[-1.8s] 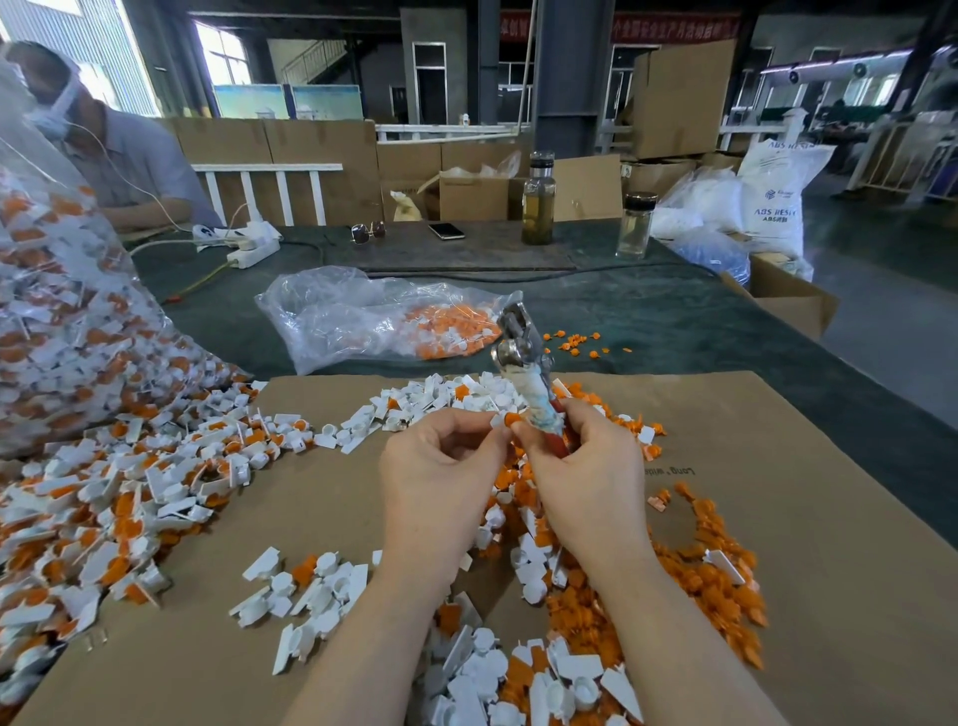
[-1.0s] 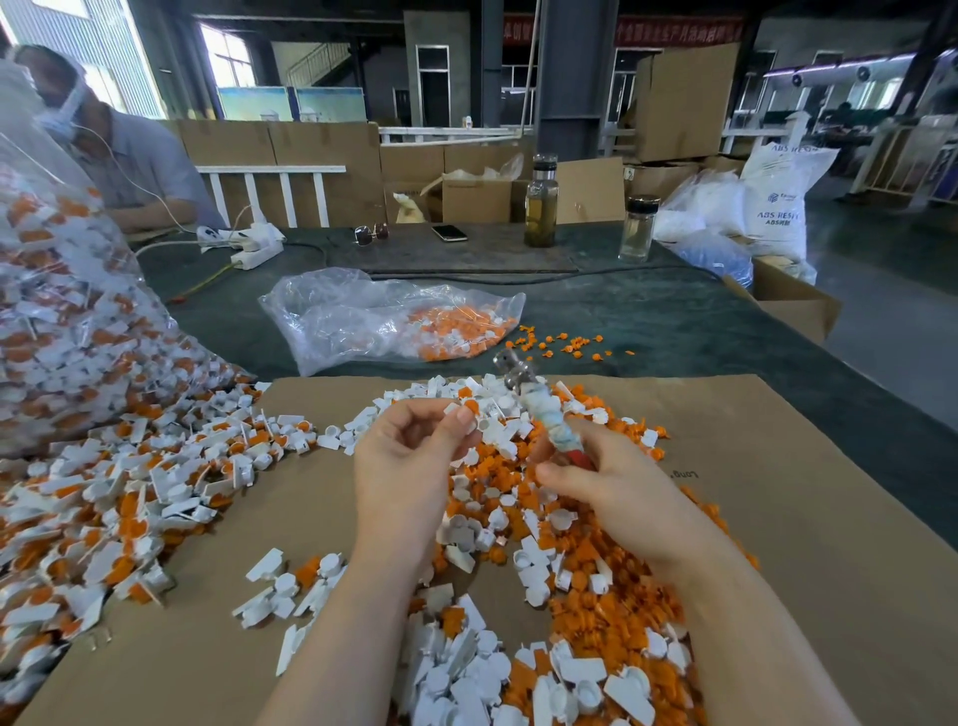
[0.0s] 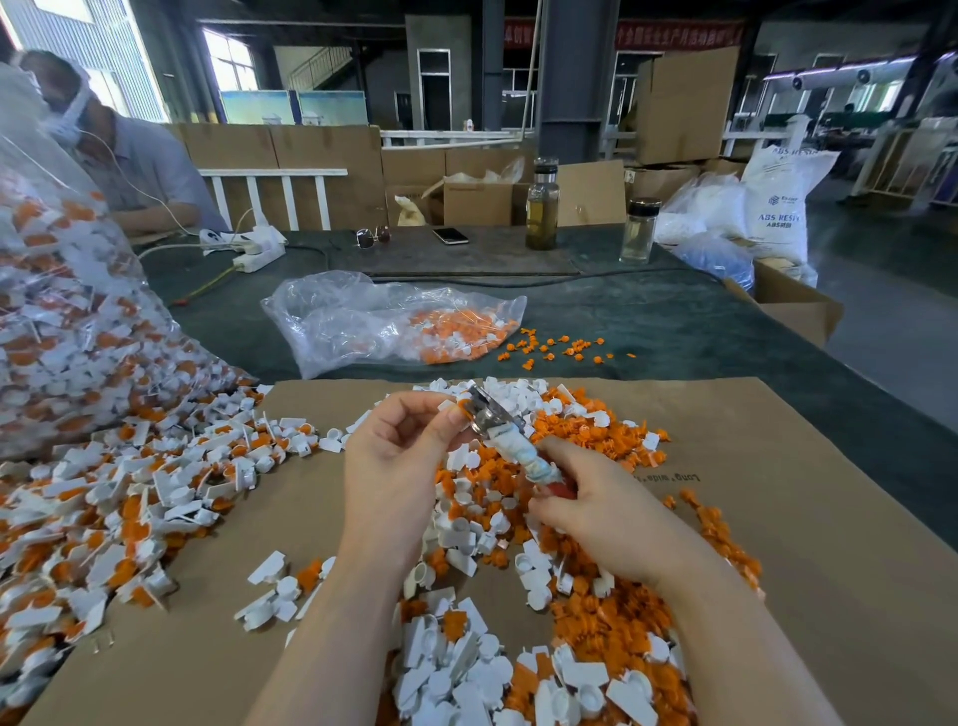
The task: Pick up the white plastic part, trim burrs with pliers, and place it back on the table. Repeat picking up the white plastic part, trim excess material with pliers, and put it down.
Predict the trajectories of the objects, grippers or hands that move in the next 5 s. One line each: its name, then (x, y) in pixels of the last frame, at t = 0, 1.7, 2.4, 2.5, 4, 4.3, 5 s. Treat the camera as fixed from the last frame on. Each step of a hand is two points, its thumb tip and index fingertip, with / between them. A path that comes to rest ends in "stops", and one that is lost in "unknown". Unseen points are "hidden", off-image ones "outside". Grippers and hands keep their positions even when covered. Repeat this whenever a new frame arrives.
metal pliers with taped red handles: (516, 446) (508, 451) (543, 436) (555, 425) (547, 381) (539, 390) (540, 396)
white plastic part with orange insert: hidden hidden hidden hidden (472, 429) (491, 429) (512, 430)
left hand: (454, 410)/(455, 405) (238, 400)/(285, 401) (521, 524)/(496, 503) (529, 521)/(508, 500) (487, 431)/(471, 428) (496, 437)/(490, 435) (518, 433)/(512, 428)
right hand: (521, 493)/(508, 459) (519, 481)/(532, 474) (552, 467)/(566, 480) (569, 459)/(577, 477) (511, 434)/(524, 415) (514, 431)/(522, 409) (518, 434)/(530, 420)

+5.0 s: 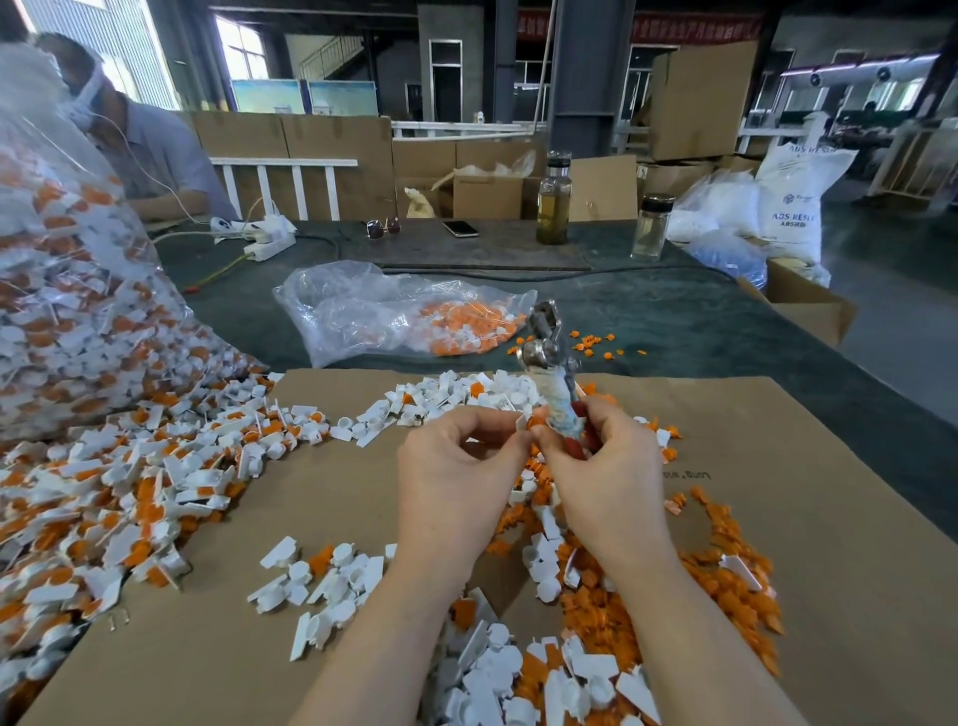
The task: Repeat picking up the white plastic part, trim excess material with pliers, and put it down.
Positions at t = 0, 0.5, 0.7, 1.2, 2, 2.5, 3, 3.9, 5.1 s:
metal pliers with taped red handles: (554, 389) (541, 394) (556, 384) (543, 416) (519, 438) (572, 413) (574, 416) (475, 510) (581, 382)
white plastic part with orange insert: (525, 422) (515, 418) (502, 415) (477, 401) (462, 397) hidden hidden hidden hidden
left hand: (532, 425)/(526, 420) (520, 416)/(510, 422) (508, 417)/(501, 417) (484, 406)/(479, 403) (470, 403)/(467, 398) unknown
right hand: (531, 427)/(544, 413) (527, 434)/(526, 403) (534, 426)/(534, 405) (529, 474)/(528, 450) (530, 487)/(520, 488) (574, 451)/(578, 458) (577, 452)/(588, 465) (479, 537)/(500, 523) (542, 411)/(544, 401)

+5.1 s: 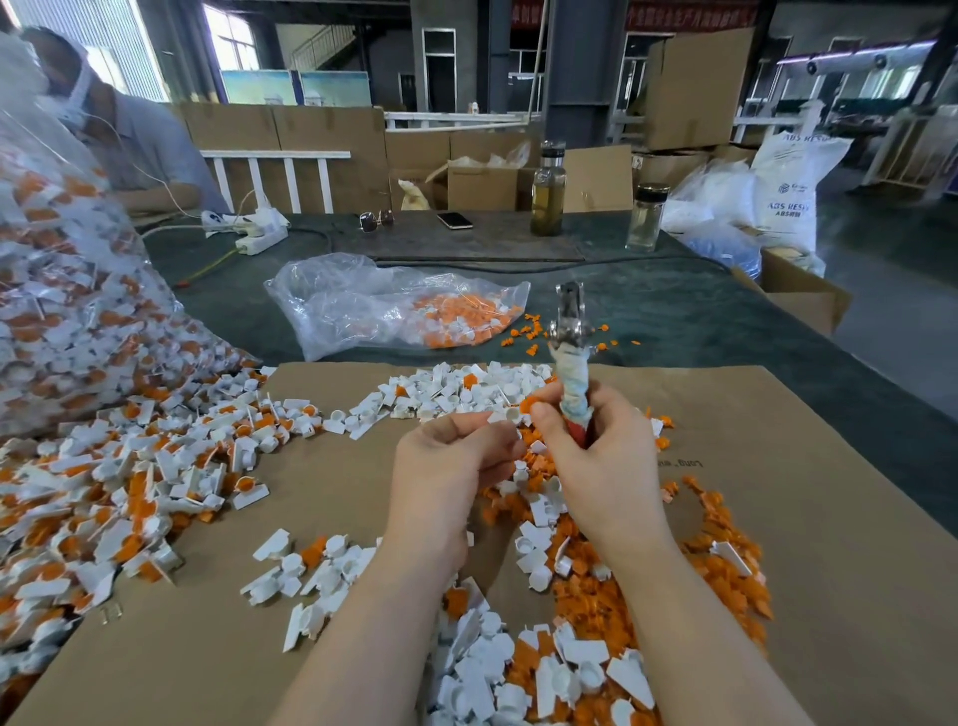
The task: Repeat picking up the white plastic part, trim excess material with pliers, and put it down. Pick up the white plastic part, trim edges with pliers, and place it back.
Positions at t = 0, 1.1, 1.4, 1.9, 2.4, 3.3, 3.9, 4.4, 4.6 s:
metal pliers with taped red handles: (572, 371) (552, 388) (542, 384) (539, 421) (528, 432) (523, 417) (587, 395) (580, 397) (541, 413)
white plastic part with orange insert: (504, 421) (514, 408) (509, 406) (472, 396) (471, 393) (427, 390) hidden hidden hidden
left hand: (510, 425)/(504, 424) (519, 416)/(515, 413) (513, 410)/(506, 411) (476, 399)/(471, 399) (473, 398)/(471, 396) (426, 393)/(434, 388) (232, 458)/(261, 429) (514, 494)/(516, 483) (466, 463)/(484, 465)
right hand: (533, 401)/(535, 391) (526, 416)/(540, 410) (521, 418)/(525, 399) (523, 478)/(526, 449) (519, 486)/(512, 467) (522, 464)/(520, 458) (581, 428)/(594, 442) (576, 432)/(582, 445) (531, 451)/(543, 450)

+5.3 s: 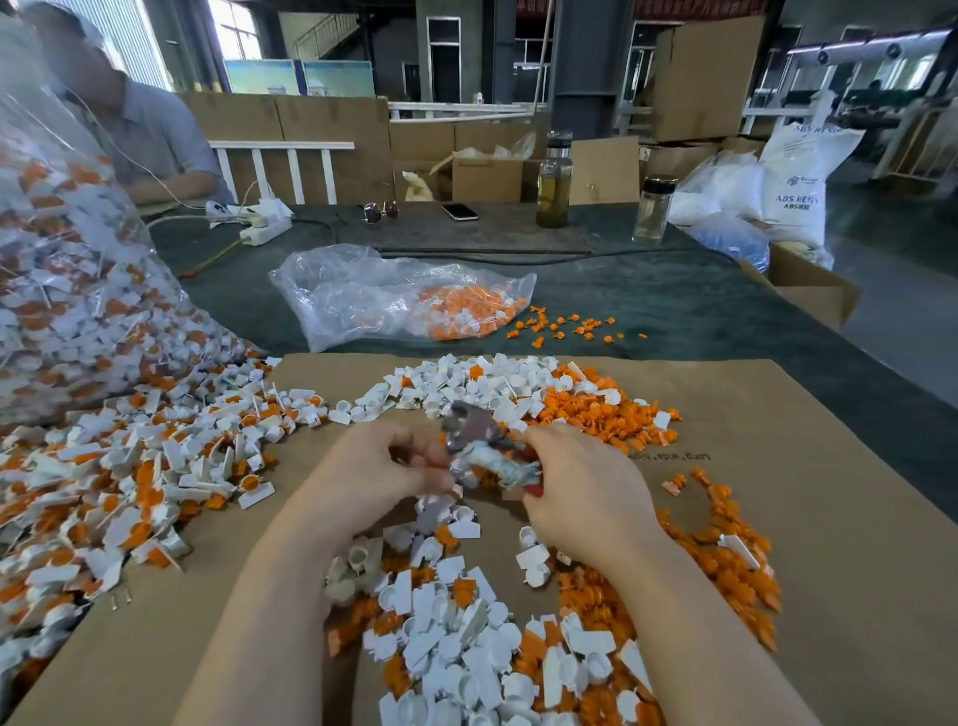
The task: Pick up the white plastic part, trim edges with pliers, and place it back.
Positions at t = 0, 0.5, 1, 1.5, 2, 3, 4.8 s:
metal pliers with taped red handles: (494, 460) (538, 407) (593, 361) (573, 366) (574, 366) (562, 371) (525, 418)
white plastic part with orange insert: hidden (473, 504) (490, 399) (507, 408) (515, 398) (526, 396) (470, 375)
left hand: (453, 478)/(451, 467) (490, 520)/(475, 501) (504, 400)/(499, 383) (522, 413)/(506, 404) (527, 408)/(515, 400) (529, 404)/(525, 399) (471, 375)/(478, 380)
right hand: (512, 479)/(513, 454) (537, 438)/(548, 407) (551, 388)/(565, 385) (536, 393)/(546, 384) (538, 392)/(550, 377) (533, 396)/(545, 385) (529, 467)/(518, 465)

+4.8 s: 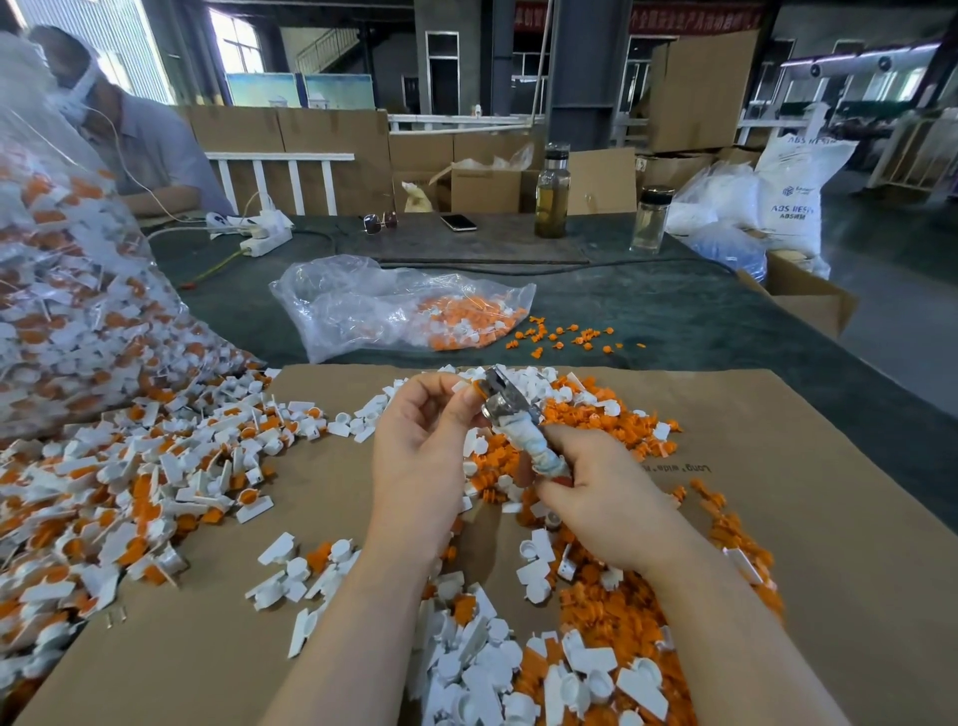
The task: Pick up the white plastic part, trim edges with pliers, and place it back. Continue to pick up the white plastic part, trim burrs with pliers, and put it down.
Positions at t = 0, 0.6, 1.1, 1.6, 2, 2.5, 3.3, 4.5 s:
metal pliers with taped red handles: (524, 431) (561, 403) (565, 404) (551, 410) (537, 413) (551, 400) (548, 395) (564, 390)
white plastic part with orange insert: hidden hidden hidden hidden hidden hidden (486, 434) (522, 409)
right hand: (529, 480)/(517, 479) (547, 445)/(557, 445) (553, 442)/(561, 440) (543, 450)/(552, 450) (521, 450)/(535, 456) (532, 431)/(544, 425) (522, 427)/(530, 414) (534, 416)/(550, 414)

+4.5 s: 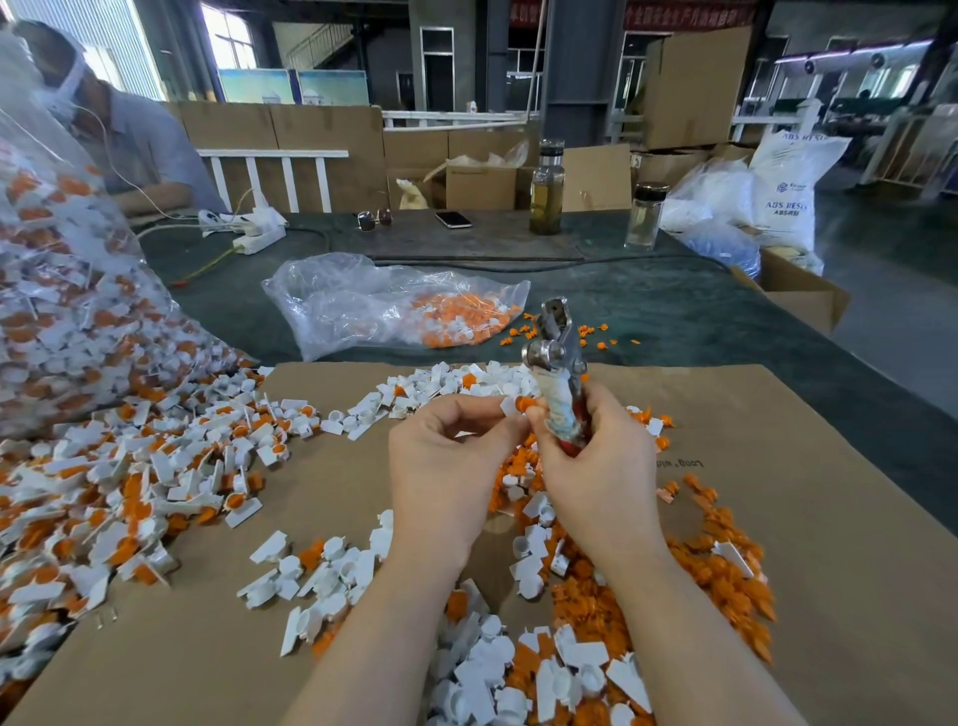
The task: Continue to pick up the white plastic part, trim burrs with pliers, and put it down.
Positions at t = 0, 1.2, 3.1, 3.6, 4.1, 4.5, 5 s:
metal pliers with taped red handles: (557, 386) (545, 395) (552, 406) (554, 405) (550, 406) (548, 402) (524, 409)
white plastic part with orange insert: (515, 406) (482, 396) hidden hidden hidden hidden hidden
left hand: (529, 415)/(514, 408) (488, 398)/(480, 398) unknown
right hand: (526, 412)/(542, 410) (528, 437)/(525, 426) (539, 444)/(552, 447) (542, 443)/(558, 455) (538, 445)/(548, 449) (523, 433)/(532, 443) (501, 441)/(518, 438)

